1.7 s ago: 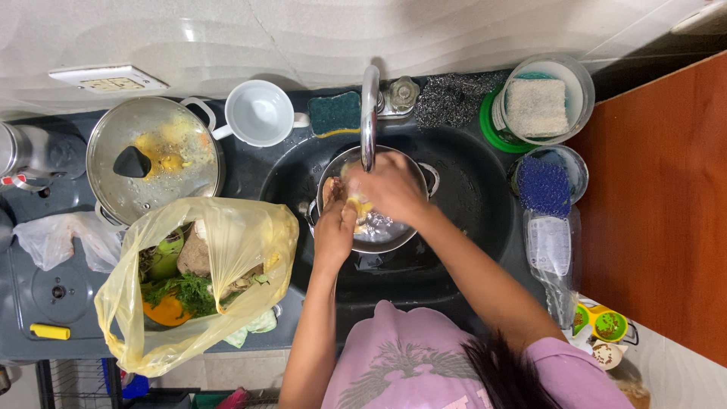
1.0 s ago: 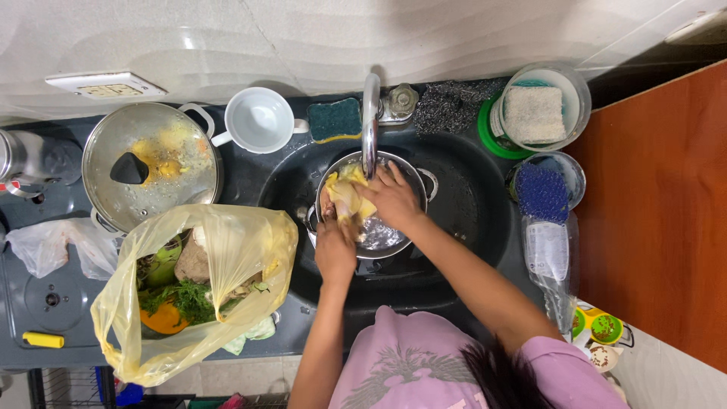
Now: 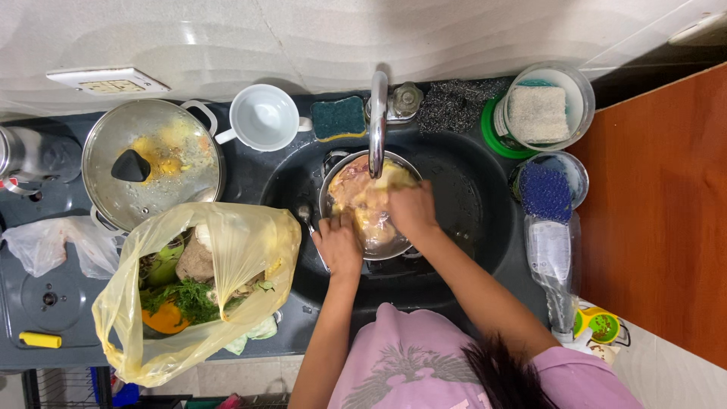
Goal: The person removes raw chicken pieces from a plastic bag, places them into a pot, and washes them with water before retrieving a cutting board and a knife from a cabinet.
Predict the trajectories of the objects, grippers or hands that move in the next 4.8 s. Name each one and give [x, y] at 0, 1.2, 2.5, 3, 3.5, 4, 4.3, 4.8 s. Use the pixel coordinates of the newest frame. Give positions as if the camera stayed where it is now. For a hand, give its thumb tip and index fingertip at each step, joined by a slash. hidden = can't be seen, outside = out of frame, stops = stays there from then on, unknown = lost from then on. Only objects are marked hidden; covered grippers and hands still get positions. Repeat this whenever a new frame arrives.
raw chicken pieces: [369, 200] [374, 198] [378, 218] [380, 220] [379, 223] [380, 224] [383, 221] [379, 218]
left hand: [350, 227]/[349, 217] [367, 232]/[361, 211] [369, 206]/[339, 174] [369, 210]/[362, 192] [367, 217]/[365, 206] [365, 220]/[361, 207] [364, 221]/[357, 204] [371, 224]/[360, 208]
right hand: [390, 203]/[393, 203] [389, 210]/[382, 203] [378, 206]/[385, 169] [373, 215]/[370, 191] [382, 226]/[385, 215] [377, 226]/[378, 225] [375, 214]/[379, 211] [374, 223]/[397, 203]

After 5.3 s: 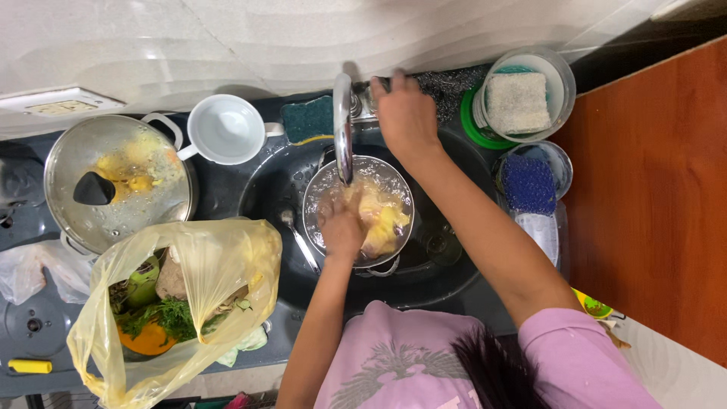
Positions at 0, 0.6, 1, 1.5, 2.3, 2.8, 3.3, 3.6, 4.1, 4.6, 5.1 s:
small metal pot with two handles: [359, 211] [359, 211] [359, 211] [358, 213] [369, 220] [388, 212] [396, 203] [397, 207] [393, 214] [389, 216] [379, 222]
raw chicken pieces: [371, 216] [371, 216] [373, 212] [367, 214] [381, 216] [399, 209] hidden hidden hidden hidden [388, 216]
left hand: [374, 221]/[358, 183] [372, 222]/[364, 195] [383, 235]/[355, 193] [375, 246]/[347, 198] [391, 246]/[369, 192] [413, 238]/[385, 183] [421, 224]/[381, 180] [419, 228]/[382, 180] [412, 231]/[387, 183] [408, 224]/[389, 180] [399, 244]/[372, 197]
right hand: [372, 82]/[398, 74] [358, 105]/[390, 87] [401, 184]/[406, 149] [395, 201]/[407, 183] [414, 216]/[409, 186] [425, 210]/[429, 172] [393, 210]/[415, 170] [394, 212]/[400, 176] [393, 214]/[390, 181] [389, 222]/[393, 186] [413, 224]/[419, 181]

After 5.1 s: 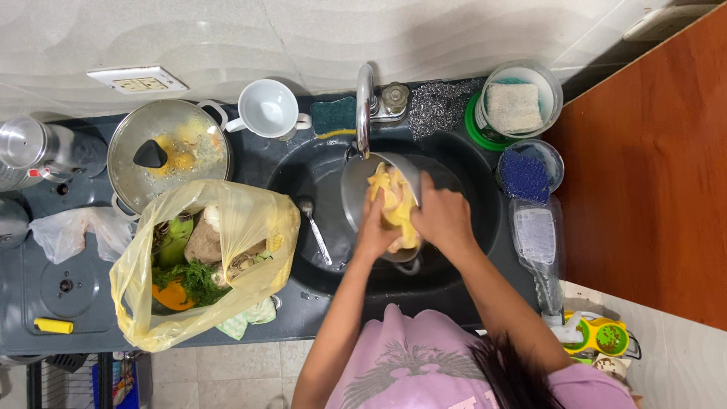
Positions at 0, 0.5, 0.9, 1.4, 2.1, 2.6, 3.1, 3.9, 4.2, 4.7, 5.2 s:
small metal pot with two handles: [385, 206] [356, 223] [350, 224] [360, 245] [129, 301] [22, 303] [73, 274] [64, 273] stops
raw chicken pieces: [394, 204] [363, 226] [347, 226] [354, 251] [124, 312] [20, 309] [73, 280] stops
yellow plastic bag of vegetables: [204, 261] [204, 261] [204, 261] [204, 261] [204, 261] [204, 261] [204, 261] [169, 272] [208, 249] [164, 278] [288, 236]
left hand: [403, 233]/[381, 189] [354, 245]/[360, 220] [359, 254]/[360, 233] [286, 287]/[285, 277] [24, 407]/outside outside [33, 310]/[17, 293] [116, 296]/[75, 246] [148, 256]/[148, 259] [54, 272]/[50, 265] [195, 225]/[194, 214]
right hand: [417, 209]/[424, 173] [395, 241]/[405, 216] [379, 252]/[394, 233] [412, 265]/[419, 237] [235, 296]/[229, 267] [32, 338]/[51, 278] [101, 291]/[121, 254] [195, 240]/[239, 203] [258, 217]/[264, 236] [248, 223]/[251, 243] [368, 207]/[368, 233]

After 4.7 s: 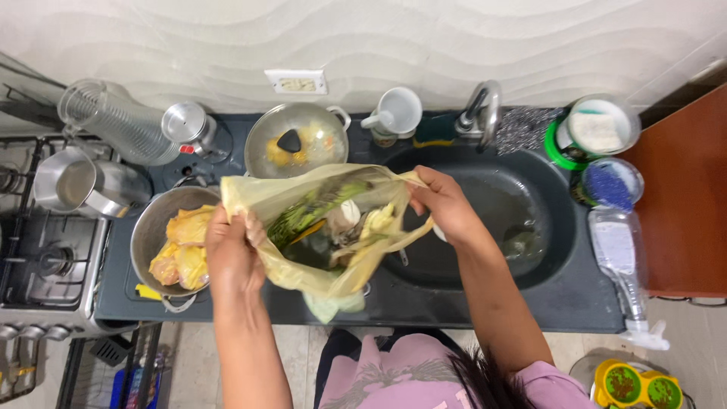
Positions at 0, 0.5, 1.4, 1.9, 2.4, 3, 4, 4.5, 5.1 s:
yellow plastic bag of vegetables: [324, 227] [435, 201] [467, 215] [475, 212] stops
green and white striped cloth: [334, 304] [334, 304] [334, 304] [334, 304] [329, 281] [299, 273] [298, 285] [308, 276] [399, 332]
left hand: [243, 209]/[244, 201] [378, 175]/[384, 163] [416, 206]/[415, 200] [376, 263]/[382, 256] [312, 269]/[301, 242] [277, 272]/[284, 272] [274, 317]/[276, 298] [315, 299]/[300, 269] [544, 381]/[550, 344]
right hand: [407, 184]/[410, 200] [519, 174]/[519, 195] [535, 193]/[532, 194] [498, 205]/[528, 176] [342, 275]/[345, 267] [325, 284]/[331, 272] [338, 324]/[335, 302] [328, 305]/[332, 275] [569, 388]/[593, 367]

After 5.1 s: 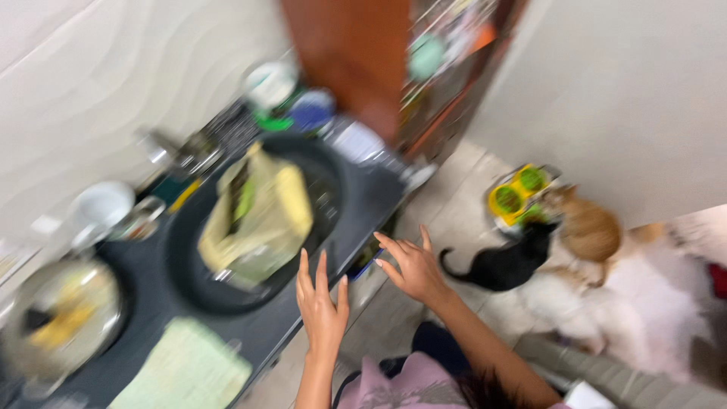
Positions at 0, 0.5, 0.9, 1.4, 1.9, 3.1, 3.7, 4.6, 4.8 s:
orange cutting board: [482, 36] [482, 36] [482, 36] [458, 40] [488, 25] [484, 46] [513, 101] [465, 197] [462, 204]
wooden cutlery drawer: hidden [432, 140] [432, 140] [432, 140] [432, 140] [432, 140] [432, 140] [432, 140] [446, 133]
left hand: [342, 279]/[324, 253] [466, 182]/[455, 165] [480, 122]/[480, 114] [461, 66]/[462, 63] [497, 50]/[494, 58] [493, 81]/[485, 81] [512, 149]/[495, 146] [460, 238]/[455, 243] [458, 246]/[454, 256]
right hand: [379, 261]/[377, 234] [471, 125]/[476, 97] [492, 71]/[504, 37] [577, 70]/[594, 52] [595, 57]/[606, 40] [598, 51]/[611, 31] [589, 64]/[600, 45] [483, 107]/[483, 84] [452, 126]/[448, 127]

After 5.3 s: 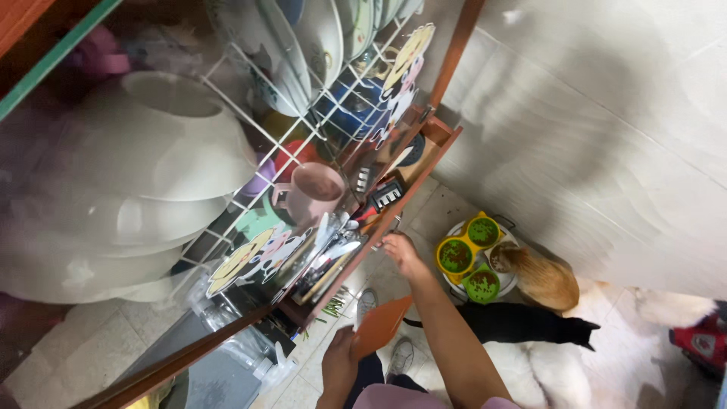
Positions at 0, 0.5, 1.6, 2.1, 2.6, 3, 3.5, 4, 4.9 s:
orange cutting board: [381, 326] [387, 323] [375, 289] [378, 290] [376, 290] [374, 290] [371, 290] [364, 285] [368, 333]
wooden cutlery drawer: [375, 222] [381, 225] [376, 222] [376, 222] [376, 222] [376, 222] [376, 222] [366, 221] [342, 252]
knife with white and blue handle: hidden hidden hidden hidden hidden [345, 239] [358, 225] [405, 257] [378, 316]
long red kitchen utensil: [366, 211] [366, 211] [366, 211] [401, 171] [413, 172] [399, 173] [399, 173] [399, 173] hidden
left hand: [356, 337]/[357, 332] [368, 321]/[369, 318] [362, 303]/[359, 299] [361, 306]/[362, 301] [361, 303]/[361, 301] [361, 307]/[361, 301] [353, 304]/[356, 297] [341, 292]/[345, 288] [349, 362]/[349, 347]
right hand: [389, 236]/[384, 237] [402, 243]/[403, 245] [374, 203]/[359, 185] [386, 203]/[372, 193] [385, 222]/[373, 207] [351, 229]/[350, 228] [395, 203]/[393, 198] [410, 198]/[410, 200] [360, 258]/[366, 261]

